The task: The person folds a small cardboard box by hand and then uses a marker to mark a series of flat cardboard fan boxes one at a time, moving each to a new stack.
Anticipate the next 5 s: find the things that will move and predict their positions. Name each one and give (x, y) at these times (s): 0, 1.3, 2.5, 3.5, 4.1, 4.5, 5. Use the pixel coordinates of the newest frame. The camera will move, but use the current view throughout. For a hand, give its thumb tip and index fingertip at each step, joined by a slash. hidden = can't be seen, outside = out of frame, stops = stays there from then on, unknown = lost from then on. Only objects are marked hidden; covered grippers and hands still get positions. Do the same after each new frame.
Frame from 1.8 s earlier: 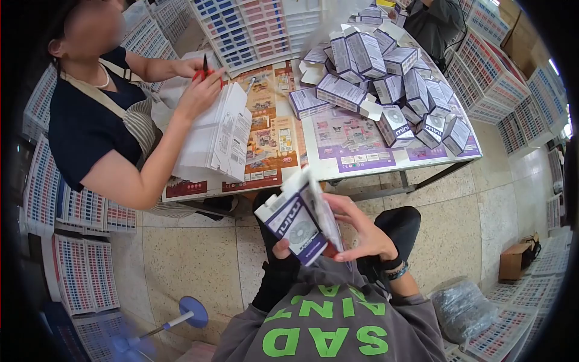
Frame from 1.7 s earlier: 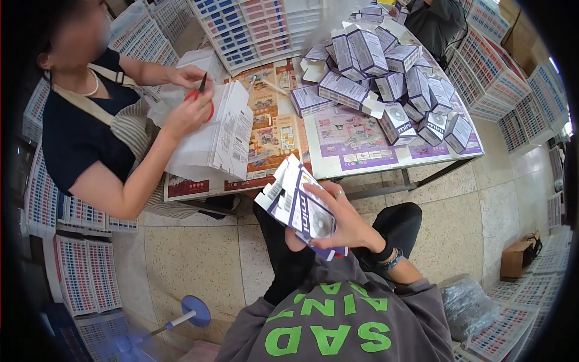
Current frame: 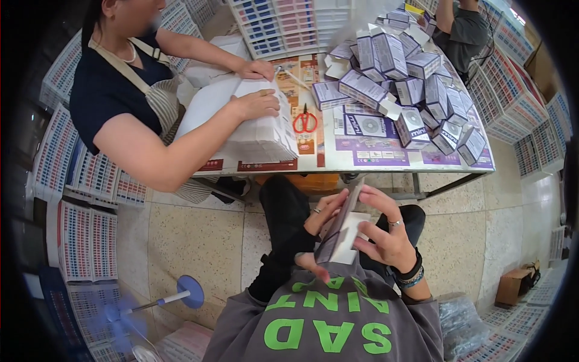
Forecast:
small purple mini fan box: (342, 231) (365, 219) (334, 220) (368, 224) (448, 202) (465, 78) (466, 89)
left hand: (342, 260)/(348, 194) (354, 239)/(343, 211) (342, 240)/(329, 217) (365, 249)/(358, 214) (371, 218)/(367, 177) (366, 148)/(359, 119) (365, 150)/(359, 122)
right hand: (352, 242)/(361, 226) (379, 225)/(384, 183) (342, 229)/(338, 212) (377, 221)/(379, 208) (448, 229)/(474, 212) (474, 88)/(482, 80) (456, 96)/(460, 85)

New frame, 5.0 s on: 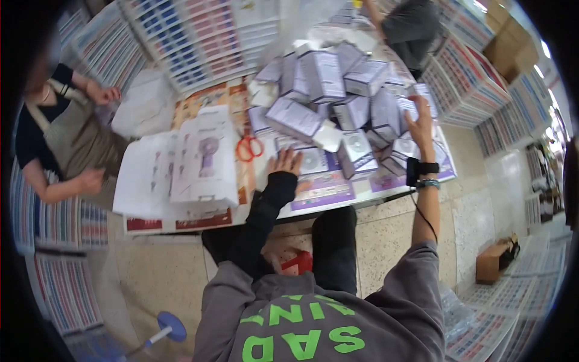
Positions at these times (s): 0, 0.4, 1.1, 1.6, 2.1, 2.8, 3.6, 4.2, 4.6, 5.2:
small purple mini fan box: (422, 101) (407, 94) hidden hidden hidden hidden hidden hidden hidden hidden
small purple mini fan box: (309, 160) (302, 197) (295, 259) (270, 291) (258, 305) (270, 311) (276, 302) (260, 316) (257, 308) (255, 306)
left hand: (304, 185)/(295, 155) (285, 216)/(284, 185) (301, 269)/(311, 264) (269, 255)/(281, 227) (267, 344)/(276, 255) (265, 332)/(278, 258) (282, 307)/(257, 303) (267, 322)/(251, 300) (273, 324)/(251, 293) (277, 317)/(243, 292)
right hand: (409, 110)/(414, 97) (417, 110)/(420, 102) (303, 297)/(315, 223) (276, 328)/(299, 261) (282, 316)/(279, 283) (279, 321)/(294, 300) (288, 305)/(303, 250) (297, 298)/(280, 279) (289, 285)/(278, 281) (272, 296)/(268, 281)

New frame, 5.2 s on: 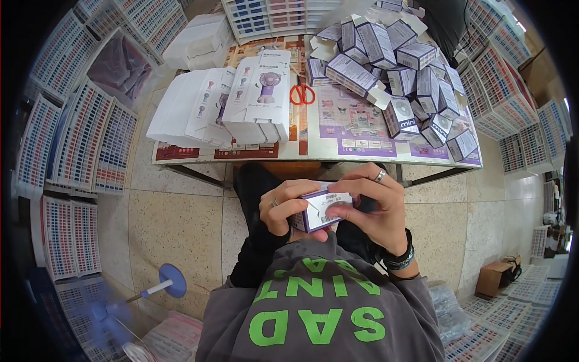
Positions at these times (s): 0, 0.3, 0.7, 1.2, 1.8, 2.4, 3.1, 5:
small purple mini fan box: (321, 211) (325, 214) (342, 204) (491, 84) hidden hidden hidden hidden
red and white marker: hidden hidden hidden hidden hidden hidden (364, 51) (353, 106)
stack of flat white fan boxes: (259, 102) (259, 102) (259, 102) (259, 102) (259, 102) (269, 100) (286, 94) (275, 86)
flat white fan box: (262, 89) (262, 89) (262, 89) (262, 89) (262, 89) (268, 90) (291, 87) (289, 81)
left hand: (330, 240)/(304, 200) (332, 245)/(305, 200) (343, 232)/(322, 186) (217, 128)/(199, 116) (247, 124)/(245, 112) (264, 129)/(243, 106) (295, 127)/(268, 103) (294, 128)/(278, 110)
right hand: (330, 213)/(334, 191) (335, 205)/(335, 189) (349, 208)/(353, 181) (487, 100)/(504, 99) (329, 74)/(326, 70) (266, 61)/(265, 61) (376, 54)/(363, 39) (335, 99)/(329, 100)

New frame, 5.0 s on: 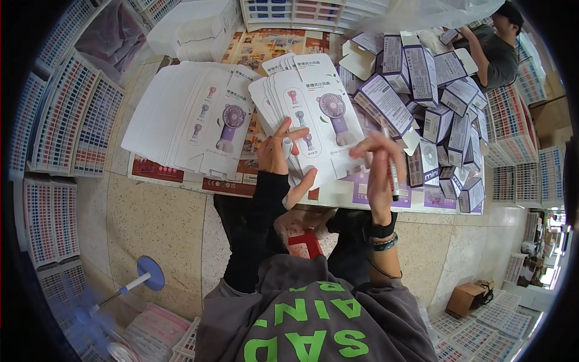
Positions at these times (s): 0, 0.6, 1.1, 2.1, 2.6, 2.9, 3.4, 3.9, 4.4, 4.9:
red and white marker: (391, 165) (362, 187) (385, 161) (361, 186) (316, 238) (359, 162) (381, 155) (384, 154) (408, 155) (386, 155)
white marker cap: hidden (266, 150) (178, 210) (193, 208) (209, 193) (195, 206) (216, 177) (246, 139) (266, 164) (305, 143)
stack of flat white fan boxes: (303, 127) (308, 139) (308, 139) (308, 139) (308, 139) (308, 139) (309, 130) (334, 127) (348, 120) (348, 120)
flat white fan box: (320, 118) (325, 128) (239, 164) (248, 172) (220, 169) (191, 144) hidden hidden hidden hidden
flat white fan box: hidden hidden (325, 120) (323, 122) (280, 164) (248, 177) (253, 169) (280, 150) (288, 134) (288, 134)
flat white fan box: hidden hidden hidden hidden (321, 122) (321, 122) (321, 118) (345, 120) (358, 116) (358, 116)
left hand: (309, 168)/(294, 144) (295, 154)/(278, 150) (205, 206)/(191, 207) (217, 209)/(202, 205) (234, 190)/(218, 187) (235, 209)/(206, 201) (240, 185)/(220, 172) (263, 158)/(254, 142) (287, 172)/(267, 151) (340, 162)/(315, 148)
right hand: (372, 150)/(362, 145) (346, 177)/(347, 170) (372, 146)/(357, 141) (345, 184)/(342, 168) (300, 223)/(297, 221) (386, 158)/(354, 149) (360, 133)/(370, 112) (361, 149)/(372, 133) (407, 143)/(394, 129) (367, 152)/(368, 149)

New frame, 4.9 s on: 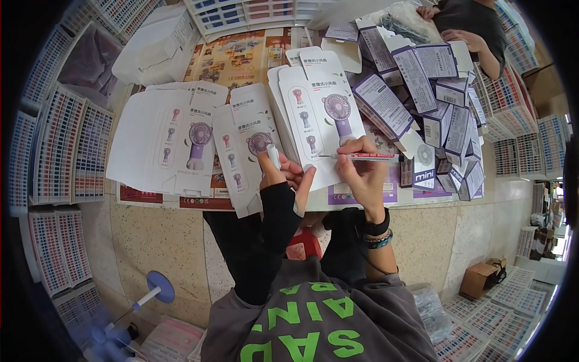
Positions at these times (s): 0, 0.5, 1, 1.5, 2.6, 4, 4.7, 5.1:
red and white marker: (364, 157) (394, 154) (392, 160) (370, 163) (374, 156) (384, 144) (367, 147) (378, 149)
white marker cap: (273, 156) (206, 190) (236, 166) (209, 202) (273, 155) (278, 134) (221, 168) (276, 138)
flat white fan box: (324, 118) (277, 142) (253, 110) hidden hidden hidden hidden hidden
flat white fan box: hidden (330, 108) (314, 133) (248, 155) (250, 150) hidden hidden hidden
flat white fan box: hidden hidden hidden (317, 116) (316, 121) (247, 146) hidden hidden
flat white fan box: hidden hidden hidden hidden hidden (326, 116) (247, 161) (234, 165)
left hand: (313, 170)/(284, 159) (239, 190)/(214, 184) (272, 176)/(248, 161) (233, 202)/(215, 197) (310, 168)/(282, 156) (315, 156)/(282, 139) (251, 180)/(216, 165) (315, 158)/(279, 139)
right hand: (342, 156)/(342, 153) (382, 149)/(380, 141) (382, 141)/(373, 132) (351, 157)/(360, 146) (347, 150)/(344, 149) (361, 137)/(358, 132) (340, 145)/(341, 143) (353, 144)/(351, 140)

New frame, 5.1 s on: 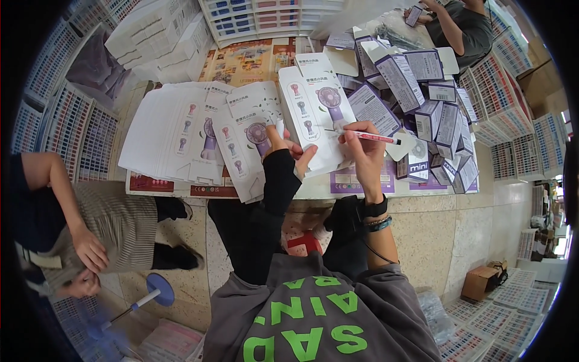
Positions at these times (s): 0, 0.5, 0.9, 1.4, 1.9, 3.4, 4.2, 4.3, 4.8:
red and white marker: (369, 137) (388, 137) (362, 139) (361, 143) (412, 176) (356, 120) (369, 119) (367, 118) (348, 123)
white marker cap: (280, 130) (253, 142) (214, 171) (272, 147) (266, 149) (221, 181) (286, 137) (281, 137) (275, 142)
flat white fan box: (321, 110) (313, 117) (255, 145) (246, 146) (246, 146) hidden hidden hidden hidden
flat white fan box: hidden hidden (323, 115) (323, 115) (323, 115) (262, 144) (258, 141) stops
left hand: (315, 148)/(283, 132) (285, 149)/(253, 131) (238, 183)/(210, 167) (305, 163)/(278, 141) (315, 184)/(313, 178) (248, 188)/(221, 175) (320, 156)/(286, 140) (318, 155)/(283, 139) (315, 155)/(284, 144)
right hand: (347, 133)/(345, 130) (375, 129)/(372, 122) (337, 136)/(338, 135) (334, 142)/(334, 141) (407, 172)/(408, 163) (333, 125)/(334, 132) (361, 114)/(357, 120) (359, 112)/(356, 119) (325, 130)/(328, 133)

